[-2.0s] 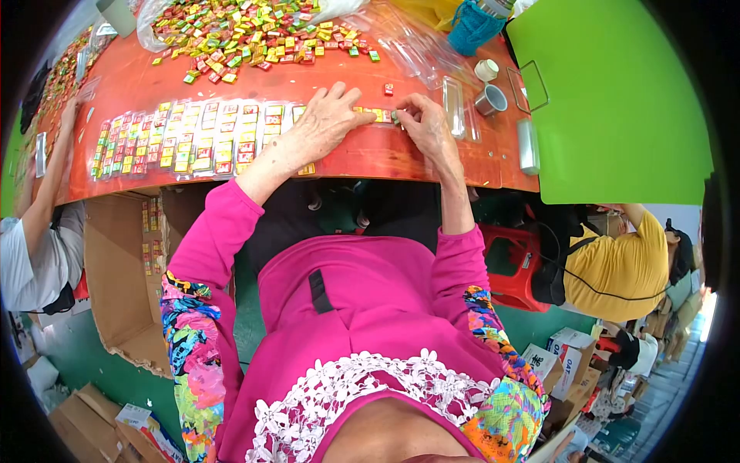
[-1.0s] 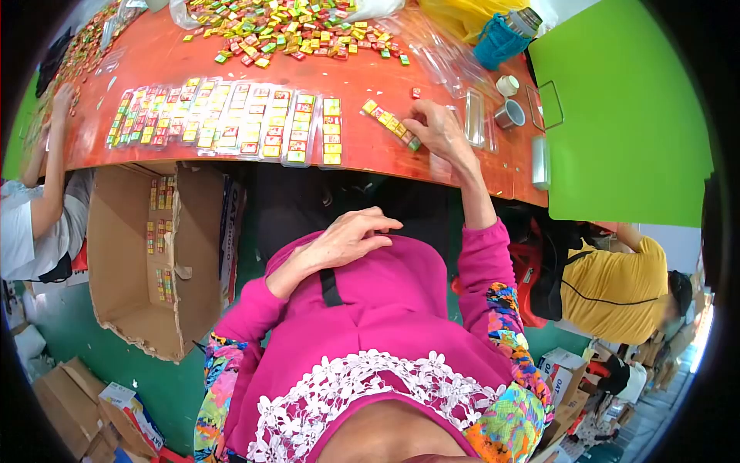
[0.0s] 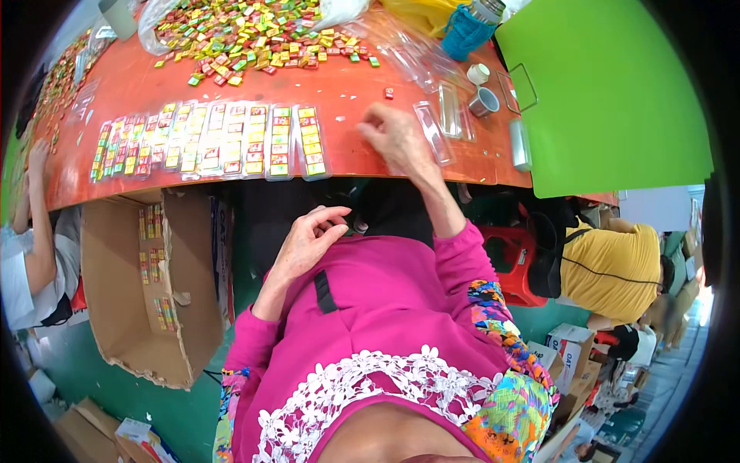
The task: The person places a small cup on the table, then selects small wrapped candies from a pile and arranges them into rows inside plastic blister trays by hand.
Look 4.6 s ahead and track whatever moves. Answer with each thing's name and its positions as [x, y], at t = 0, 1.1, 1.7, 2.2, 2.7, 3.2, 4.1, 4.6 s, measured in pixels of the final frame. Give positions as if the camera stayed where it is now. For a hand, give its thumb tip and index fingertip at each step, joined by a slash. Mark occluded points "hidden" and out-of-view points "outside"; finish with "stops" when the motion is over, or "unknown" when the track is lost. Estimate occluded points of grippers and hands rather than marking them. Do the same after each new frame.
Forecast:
left hand: [344, 229]/[349, 213] [240, 83]/[238, 69] [281, 83]/[289, 62] [281, 83]/[280, 65] [292, 74]/[288, 67] [290, 81]/[290, 65] [299, 82]/[301, 69] [314, 79]/[313, 68]
right hand: [365, 125]/[371, 122] [370, 64]/[371, 58] [316, 68]/[318, 58] [317, 67]/[314, 59] [313, 68]/[314, 62] [318, 76]/[322, 63] [314, 69]/[313, 60] [319, 54]/[324, 50]

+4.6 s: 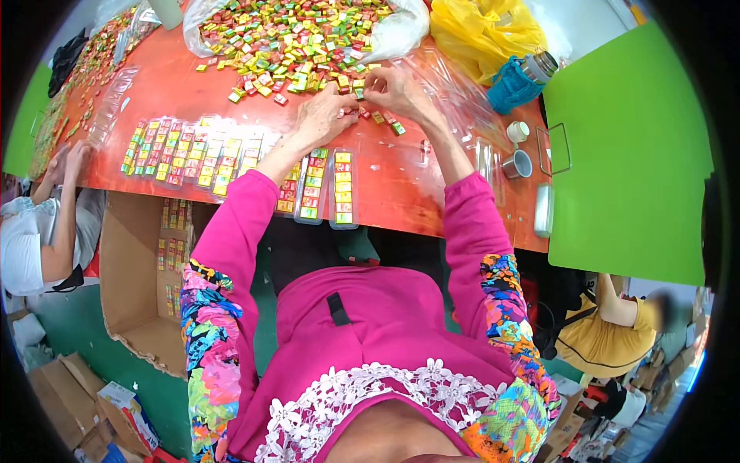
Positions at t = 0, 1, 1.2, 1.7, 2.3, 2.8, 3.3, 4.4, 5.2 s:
left hand: [356, 120]/[356, 107] [325, 122]/[323, 108] [325, 124]/[321, 107] [331, 123]/[330, 104] [331, 121]/[332, 103] [345, 121]/[345, 102] [345, 118]/[344, 101] [330, 122]/[332, 104] [327, 123]/[329, 104]
right hand: [364, 94]/[370, 90] [356, 112]/[356, 101] [329, 115]/[332, 106] [349, 114]/[347, 106] [348, 109]/[343, 104] [359, 101]/[356, 93] [356, 100]/[356, 97] [378, 124]/[376, 112] [367, 118]/[367, 105]

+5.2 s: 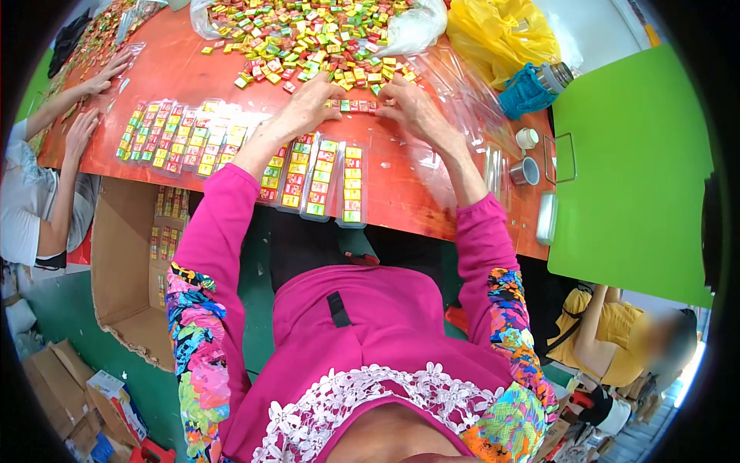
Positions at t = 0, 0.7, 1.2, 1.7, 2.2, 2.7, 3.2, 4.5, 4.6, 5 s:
clear blister tray with mostly red candies: hidden hidden hidden [384, 135] [406, 150] [403, 149] [395, 176] [387, 185] stops
green wrapped candy: [345, 105] [347, 106] [347, 106] [374, 117] [398, 145] [395, 146] [392, 164] [389, 175] stops
red wrapped candy: [363, 105] [365, 107] [364, 107] [392, 120] [417, 152] [414, 151] [399, 181] [386, 194] stops
left hand: [337, 115]/[341, 96] [340, 112]/[343, 95] [342, 112]/[343, 96] [366, 122]/[369, 106] [391, 138]/[390, 127] [385, 134]/[379, 128] [395, 146]/[397, 137] [404, 157]/[407, 149] [400, 150]/[404, 142] [370, 112]/[376, 101]
right hand: [380, 113]/[380, 99] [387, 117]/[381, 102] [374, 116]/[371, 100] [404, 130]/[402, 113] [432, 157]/[432, 143] [434, 153]/[435, 144] [412, 201]/[422, 197] [512, 192]/[517, 194] [521, 190]/[526, 192] [464, 156]/[467, 147]

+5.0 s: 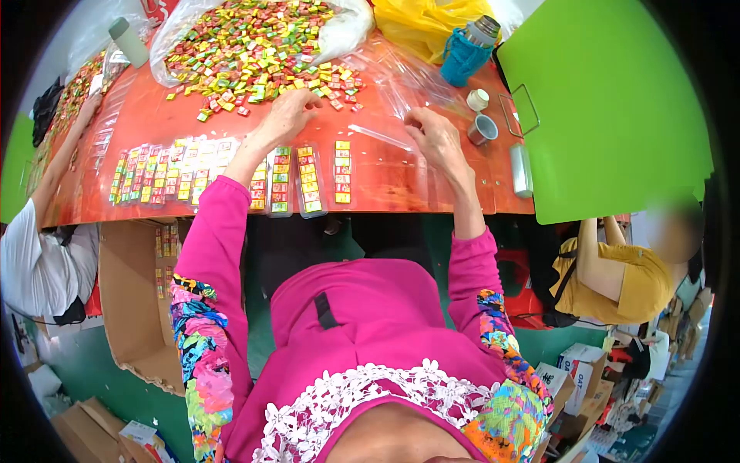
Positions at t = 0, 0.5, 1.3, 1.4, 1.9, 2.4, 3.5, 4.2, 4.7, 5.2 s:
clear plastic blister tray: [383, 137] [327, 130] [327, 130] [327, 130] hidden hidden hidden hidden hidden hidden
left hand: [314, 113]/[318, 103] [305, 124]/[306, 112] [289, 111]/[287, 104] [289, 111]/[288, 102] [282, 113]/[285, 103] [280, 118]/[279, 107] [265, 115]/[267, 103] [275, 118]/[273, 107] [281, 116]/[278, 105] [280, 104]/[285, 93]
right hand: [408, 127]/[409, 119] [351, 99]/[361, 91] [327, 104]/[333, 93] [316, 107]/[322, 96] [324, 99]/[321, 89] [448, 98]/[449, 101] [325, 111]/[325, 100] [328, 92]/[328, 89] [298, 103]/[304, 94] [301, 104]/[301, 97]

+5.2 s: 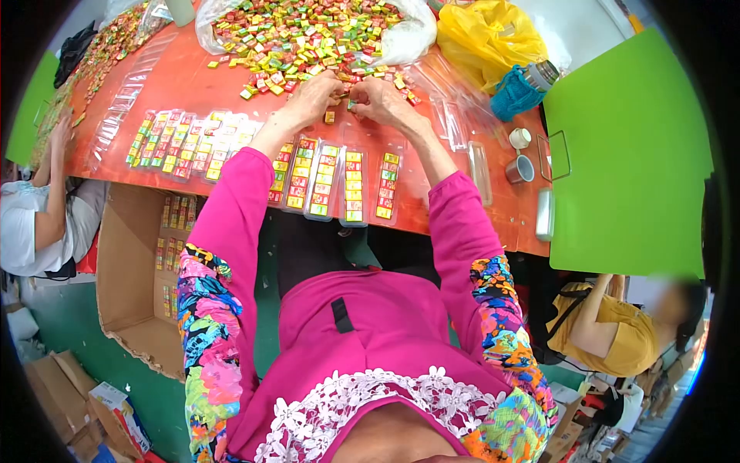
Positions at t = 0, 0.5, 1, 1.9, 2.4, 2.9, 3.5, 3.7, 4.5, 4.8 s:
green wrapped candy: [353, 105] [343, 111] stops
left hand: [333, 100]/[340, 89] [316, 124]/[321, 106] [327, 126]/[326, 112] [337, 124]/[337, 108] [337, 123]/[339, 109] [338, 122]/[341, 108] [338, 123]/[340, 109] [338, 122]/[341, 108] [339, 121]/[341, 107] [346, 123]/[348, 107]
right hand: [354, 105]/[355, 97] [347, 113]/[346, 103] [369, 105]/[368, 98] [376, 117]/[376, 105] [370, 116]/[373, 107] [376, 101]/[378, 92] [379, 100]/[377, 94] [387, 90]/[384, 82] [377, 119]/[376, 110] [369, 118]/[370, 106]

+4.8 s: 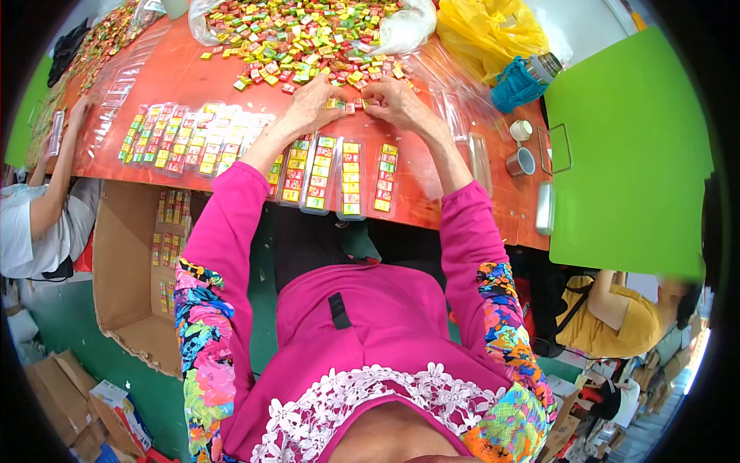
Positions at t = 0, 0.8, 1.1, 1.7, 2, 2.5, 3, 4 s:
green wrapped candy: [340, 104] [347, 104] [361, 118] [349, 125] stops
red wrapped candy: [349, 108] [359, 107] [374, 122] [359, 126] stops
yellow wrapped candy: [367, 104] hidden hidden [378, 127] stops
left hand: [343, 113]/[345, 97] [355, 111]/[356, 97] [371, 123]/[364, 112] [337, 100]/[335, 87] [328, 105]/[326, 88] [329, 111]/[325, 98] [328, 110]/[326, 101] [330, 120]/[325, 109]
right hand: [366, 109]/[367, 96] [374, 111]/[373, 97] [387, 126]/[387, 113] [391, 127]/[393, 120] [361, 82]/[368, 73] [398, 116]/[400, 105] [394, 130]/[395, 120] [397, 119]/[399, 115]

